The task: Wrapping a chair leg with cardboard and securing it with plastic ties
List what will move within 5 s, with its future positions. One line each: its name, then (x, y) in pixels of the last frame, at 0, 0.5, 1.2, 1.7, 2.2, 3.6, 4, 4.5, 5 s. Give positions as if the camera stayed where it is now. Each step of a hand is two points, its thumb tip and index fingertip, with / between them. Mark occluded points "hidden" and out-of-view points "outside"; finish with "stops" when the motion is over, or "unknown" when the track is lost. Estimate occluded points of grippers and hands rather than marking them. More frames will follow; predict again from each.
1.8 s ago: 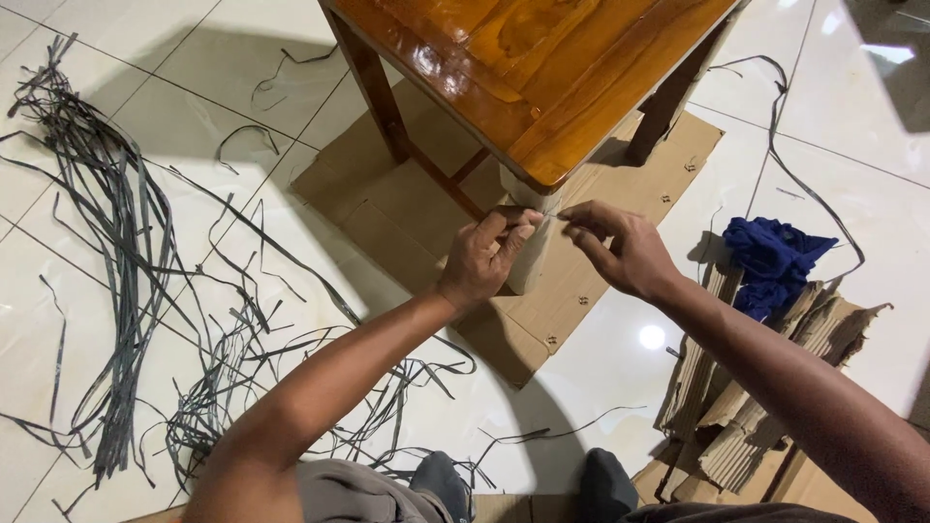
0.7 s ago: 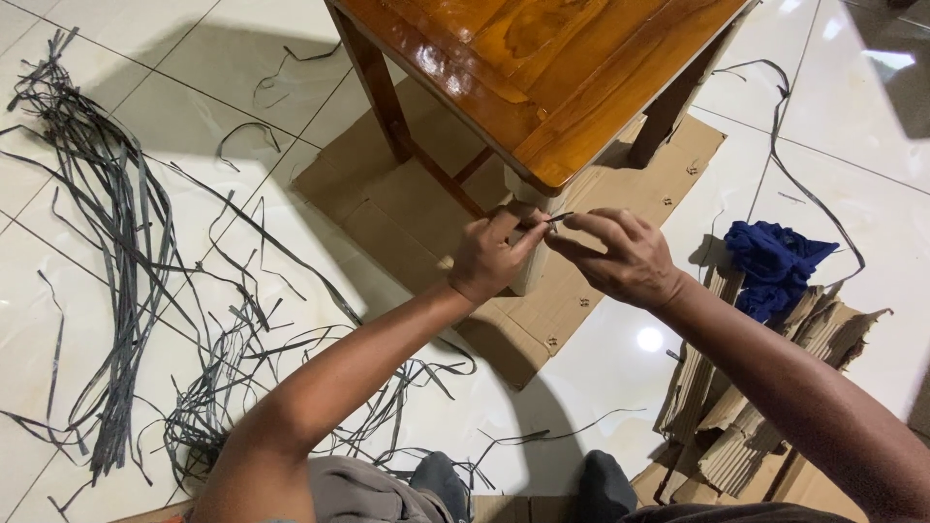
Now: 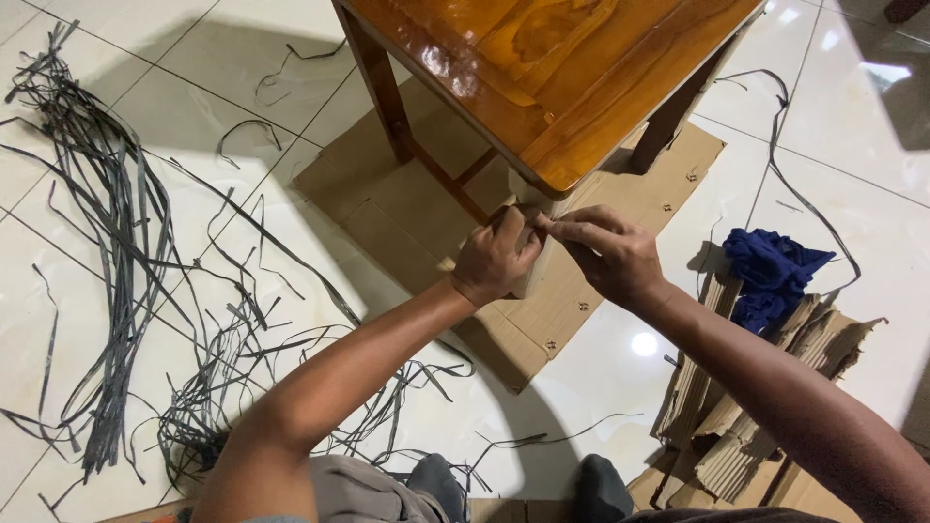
black plastic tie: (543, 219) (549, 224) (551, 222) (548, 222) (551, 229) (549, 230) (548, 222) (568, 217) (568, 217)
left hand: (532, 233)/(529, 226) (534, 229)/(531, 228) (539, 231)/(534, 229) (543, 230)/(537, 225) (541, 242)/(533, 235) (521, 237)/(511, 230) (513, 235)/(494, 237) (401, 267)/(396, 263) (320, 338)/(322, 332)
right hand: (566, 234)/(554, 230) (561, 230)/(564, 228) (566, 230)/(564, 230) (563, 229)/(559, 228) (557, 243)/(552, 235) (572, 241)/(574, 239) (571, 249)/(571, 242) (519, 324)/(517, 322) (462, 345)/(461, 340)

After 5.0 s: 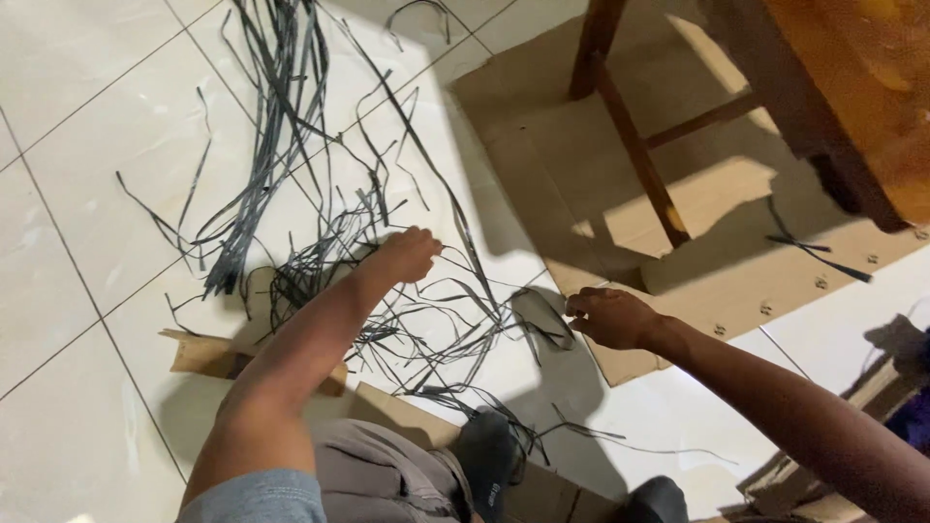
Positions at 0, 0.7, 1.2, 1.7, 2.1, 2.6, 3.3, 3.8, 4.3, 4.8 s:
black plastic tie: hidden hidden hidden hidden hidden (482, 294) (584, 295) (691, 305) (710, 315) (726, 278)
left hand: (430, 260)/(432, 255) (450, 282)/(451, 281) (583, 269)/(605, 258) (605, 262)/(604, 264) (475, 273)/(478, 274) (462, 299)/(465, 298) (557, 290)/(553, 286) (668, 297)/(667, 297) (698, 306)/(692, 307) (666, 254)/(663, 251)
right hand: (574, 322)/(572, 317) (567, 327)/(566, 322) (633, 302)/(639, 289) (675, 321)/(671, 309) (607, 331)/(607, 323) (591, 327)/(589, 320) (617, 303)/(617, 291) (718, 318)/(719, 314) (727, 324)/(724, 302) (787, 295)/(777, 303)

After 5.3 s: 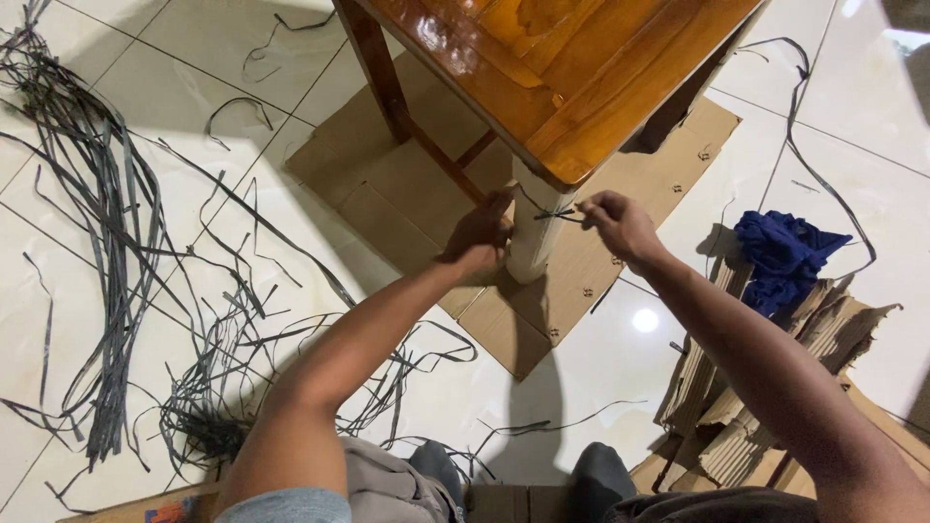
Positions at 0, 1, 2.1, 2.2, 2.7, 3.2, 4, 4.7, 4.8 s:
black plastic tie: (570, 216) (568, 239) (535, 275) (533, 275) (530, 277) (527, 281) (526, 271) stops
left hand: (509, 206)/(519, 198) (505, 258)/(505, 253) (535, 271)/(532, 273) (536, 268)/(534, 272) (531, 285)/(527, 284) (526, 288)/(528, 277) (518, 274)/(522, 269) (520, 276)/(513, 266) (523, 276)/(512, 267)
right hand: (588, 210)/(583, 212) (582, 246)/(582, 254) (539, 298)/(536, 296) (537, 301)/(535, 296) (542, 274)/(547, 275) (536, 272)/(537, 276) (535, 283)/(531, 273) (537, 275)/(543, 273) (541, 272)/(547, 272)

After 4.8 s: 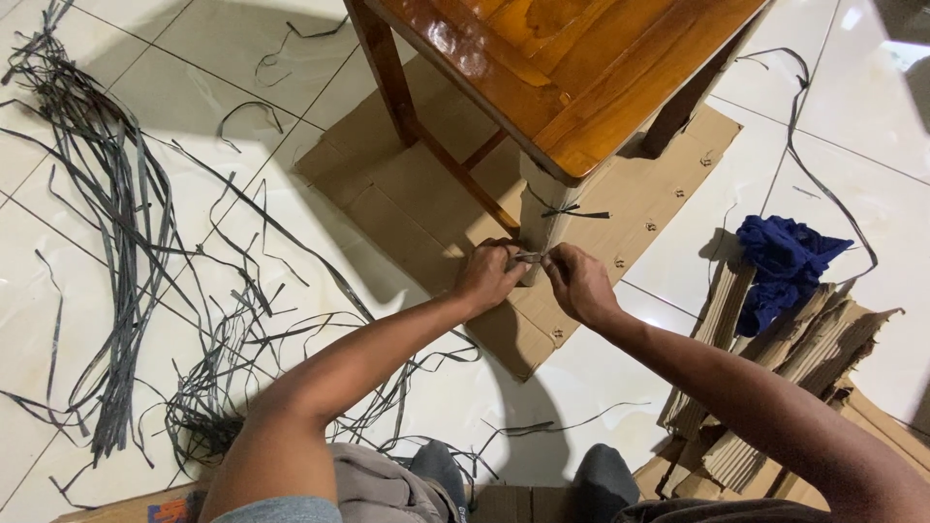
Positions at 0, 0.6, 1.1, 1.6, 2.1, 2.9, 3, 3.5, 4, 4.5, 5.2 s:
left hand: (527, 269)/(517, 260) (525, 263)/(527, 259) (529, 279)/(530, 270) (505, 252)/(506, 251) (512, 255)/(523, 249) (503, 262)/(515, 261) (505, 260)/(521, 250) (524, 266)/(526, 268) (519, 257)/(517, 253) (538, 252)/(538, 244) (525, 254)/(525, 250)
right hand: (545, 264)/(551, 264) (547, 272)/(546, 266) (544, 271)/(547, 270) (565, 261)/(564, 255) (572, 257)/(575, 259) (568, 251)/(566, 248) (566, 254)/(562, 248) (541, 265)/(531, 260) (546, 258)/(546, 255) stops

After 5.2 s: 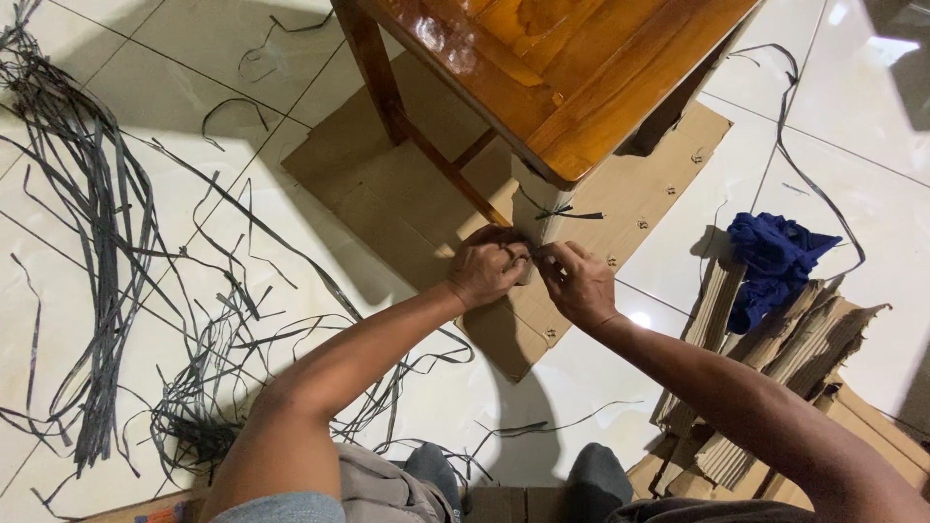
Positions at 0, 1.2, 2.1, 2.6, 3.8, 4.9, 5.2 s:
left hand: (519, 263)/(519, 259) (518, 264)/(517, 264) (519, 255)/(519, 279) (531, 258)/(529, 269) (527, 265)/(527, 273) (522, 271)/(526, 263) (520, 269)/(524, 262)

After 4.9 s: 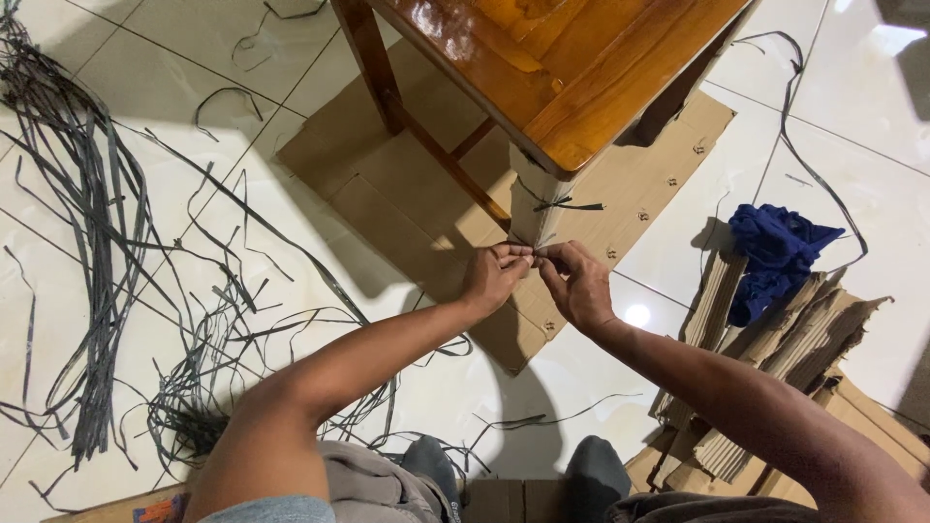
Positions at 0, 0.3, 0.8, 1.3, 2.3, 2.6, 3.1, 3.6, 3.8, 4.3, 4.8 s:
left hand: (525, 264)/(530, 257) (524, 263)/(527, 256) (514, 255)/(507, 260) (521, 244)/(499, 259) (521, 254)/(500, 228) (526, 250)/(494, 229) (526, 245)/(492, 230) (516, 265)/(487, 249) (513, 272)/(489, 264) (468, 300)/(467, 293) (387, 322)/(388, 310)
right hand: (539, 262)/(539, 258) (535, 264)/(537, 259) (541, 267)/(544, 262) (549, 273)/(553, 267) (562, 303)/(565, 298) (557, 306)/(562, 306) (556, 325)/(562, 325) (550, 327)/(557, 324) (547, 329)/(553, 327) (524, 338)/(535, 335) (465, 343)/(471, 334)

